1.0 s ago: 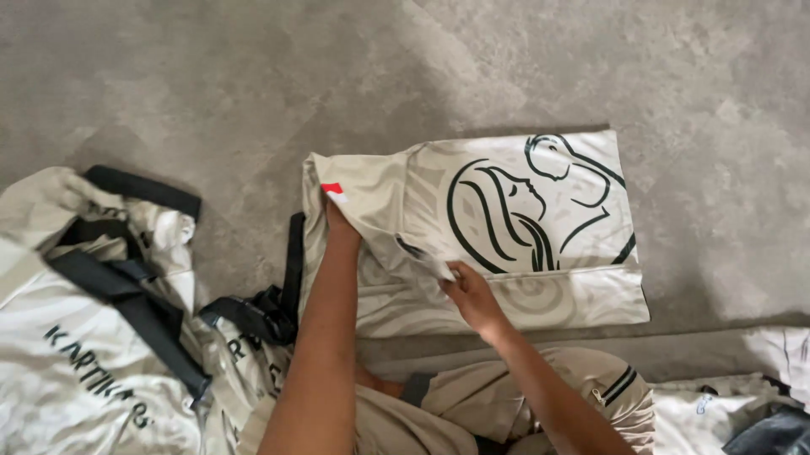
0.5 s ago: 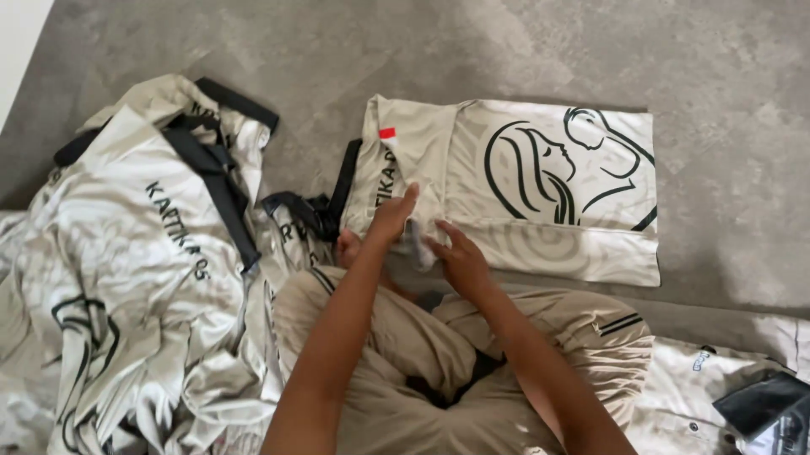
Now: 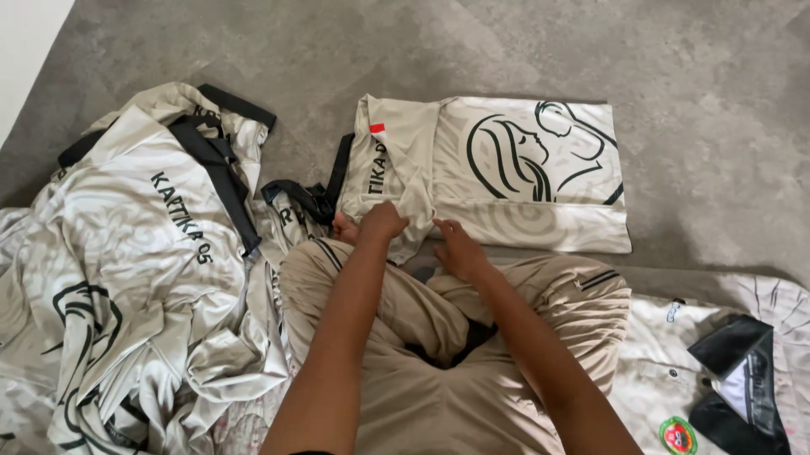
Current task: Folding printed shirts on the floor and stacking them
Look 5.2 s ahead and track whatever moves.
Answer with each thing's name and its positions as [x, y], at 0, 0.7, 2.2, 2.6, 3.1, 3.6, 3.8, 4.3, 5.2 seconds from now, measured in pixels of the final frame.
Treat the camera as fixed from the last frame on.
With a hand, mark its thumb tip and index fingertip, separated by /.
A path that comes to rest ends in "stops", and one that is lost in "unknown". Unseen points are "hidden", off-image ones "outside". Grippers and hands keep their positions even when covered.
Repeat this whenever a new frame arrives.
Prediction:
cream printed shirt with mother-and-child drawing and red-white flag patch: [481, 177] [474, 181] [475, 156] [473, 151] [476, 148] [474, 151] [475, 152] [477, 154] [476, 165]
left hand: [412, 220]/[390, 214] [450, 239]/[434, 228] [371, 96]/[368, 105] [390, 103]/[377, 87] [423, 130]/[420, 106] [423, 129]/[420, 107] [423, 130]/[420, 106] [424, 133]/[420, 109] [408, 194]/[386, 198]
right hand: [435, 250]/[434, 224] [417, 271]/[423, 269] [432, 109]/[437, 116] [437, 103]/[442, 93] [459, 116]/[482, 84] [449, 108]/[445, 94] [485, 106]/[489, 92] [496, 127]/[510, 107] [426, 213]/[425, 203]

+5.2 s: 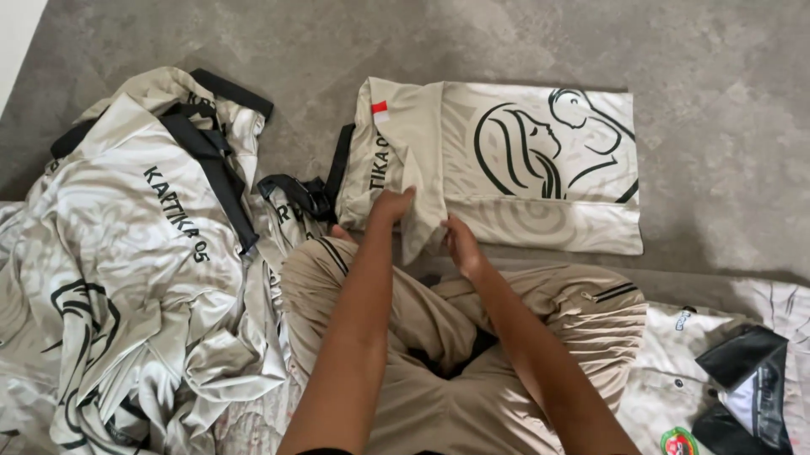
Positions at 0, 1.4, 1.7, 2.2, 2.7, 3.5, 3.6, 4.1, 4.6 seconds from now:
cream printed shirt with mother-and-child drawing and red-white flag patch: [487, 166] [487, 169] [488, 170] [487, 174] [483, 185] [483, 187] [483, 184] [485, 170] [494, 153]
left hand: [415, 193]/[391, 195] [449, 239]/[447, 200] [442, 213]/[446, 203] [446, 234]/[443, 227] [441, 231]/[444, 225] [442, 229]/[443, 220] [442, 232]/[442, 224] [440, 241]/[441, 235] [452, 219]/[447, 220]
right hand: [434, 220]/[433, 206] [467, 212]/[470, 202] [455, 223]/[461, 209] [457, 225]/[462, 213] [454, 225]/[455, 229] [441, 228]/[446, 231] [443, 231]/[449, 233] [451, 243]/[452, 239] [458, 222]/[458, 226]

